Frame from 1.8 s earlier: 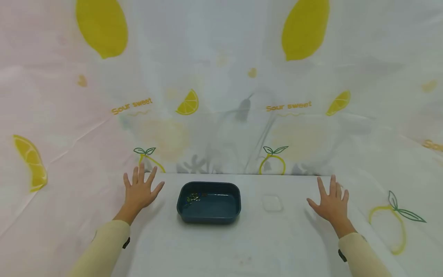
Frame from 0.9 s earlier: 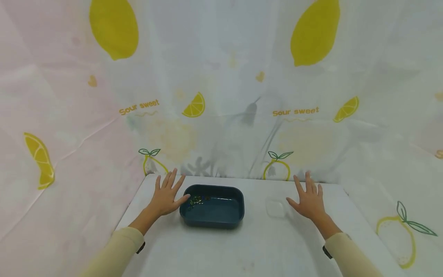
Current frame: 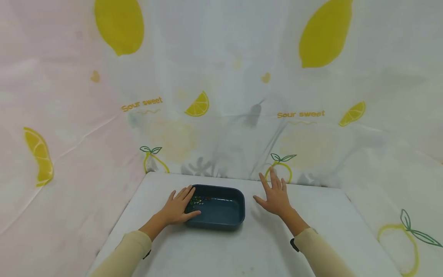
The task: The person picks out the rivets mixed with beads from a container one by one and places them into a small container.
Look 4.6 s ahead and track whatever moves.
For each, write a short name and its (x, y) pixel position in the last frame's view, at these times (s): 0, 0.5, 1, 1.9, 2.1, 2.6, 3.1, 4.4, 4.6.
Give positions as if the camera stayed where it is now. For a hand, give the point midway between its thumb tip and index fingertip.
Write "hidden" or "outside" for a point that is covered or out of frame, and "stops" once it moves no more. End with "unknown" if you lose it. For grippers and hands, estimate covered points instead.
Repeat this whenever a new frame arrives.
right hand: (254, 186) (242, 190) (237, 192) (218, 195) (214, 196) (205, 199) (199, 198) (188, 207) (188, 207)

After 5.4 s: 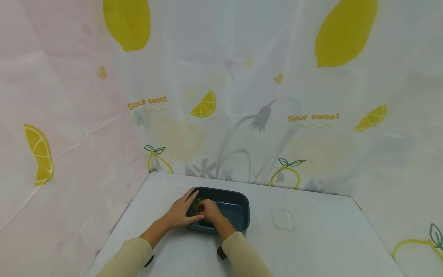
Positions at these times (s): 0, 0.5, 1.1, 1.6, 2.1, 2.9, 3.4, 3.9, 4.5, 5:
small metal rivet: hidden hidden hidden hidden hidden (197, 208) (200, 204) (207, 205) (211, 203) (220, 197)

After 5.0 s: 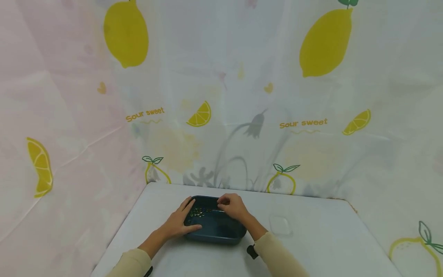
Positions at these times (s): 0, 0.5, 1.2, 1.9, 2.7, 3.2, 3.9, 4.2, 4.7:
small metal rivet: (217, 203) (238, 197) (255, 200) (273, 203) (274, 209) (272, 207) (278, 205) (278, 206) (276, 212)
right hand: (214, 205) (233, 199) (251, 201) (270, 205) (271, 210) (269, 208) (275, 207) (275, 208) (274, 212)

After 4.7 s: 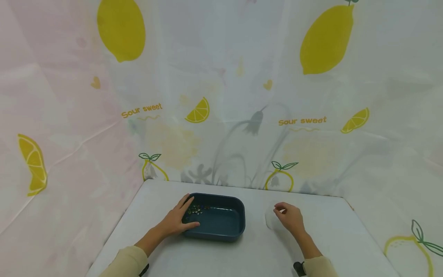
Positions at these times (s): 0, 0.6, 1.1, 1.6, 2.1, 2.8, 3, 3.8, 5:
right hand: (272, 210) (271, 205) (264, 196) (252, 193) (245, 194) (233, 197) (228, 198) (212, 204) (196, 206)

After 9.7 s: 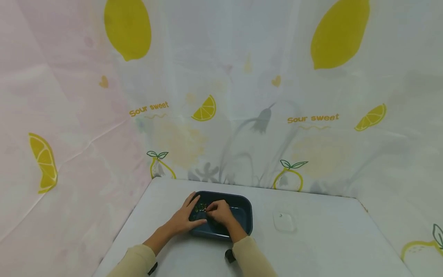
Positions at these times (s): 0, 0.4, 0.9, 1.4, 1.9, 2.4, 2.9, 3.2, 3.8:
small metal rivet: hidden (204, 212) (204, 211) (209, 206) (213, 201) (222, 198) (236, 196) (243, 197) (250, 196)
right hand: (202, 214) (201, 213) (200, 212) (205, 207) (209, 201) (218, 198) (231, 197) (239, 198) (247, 196)

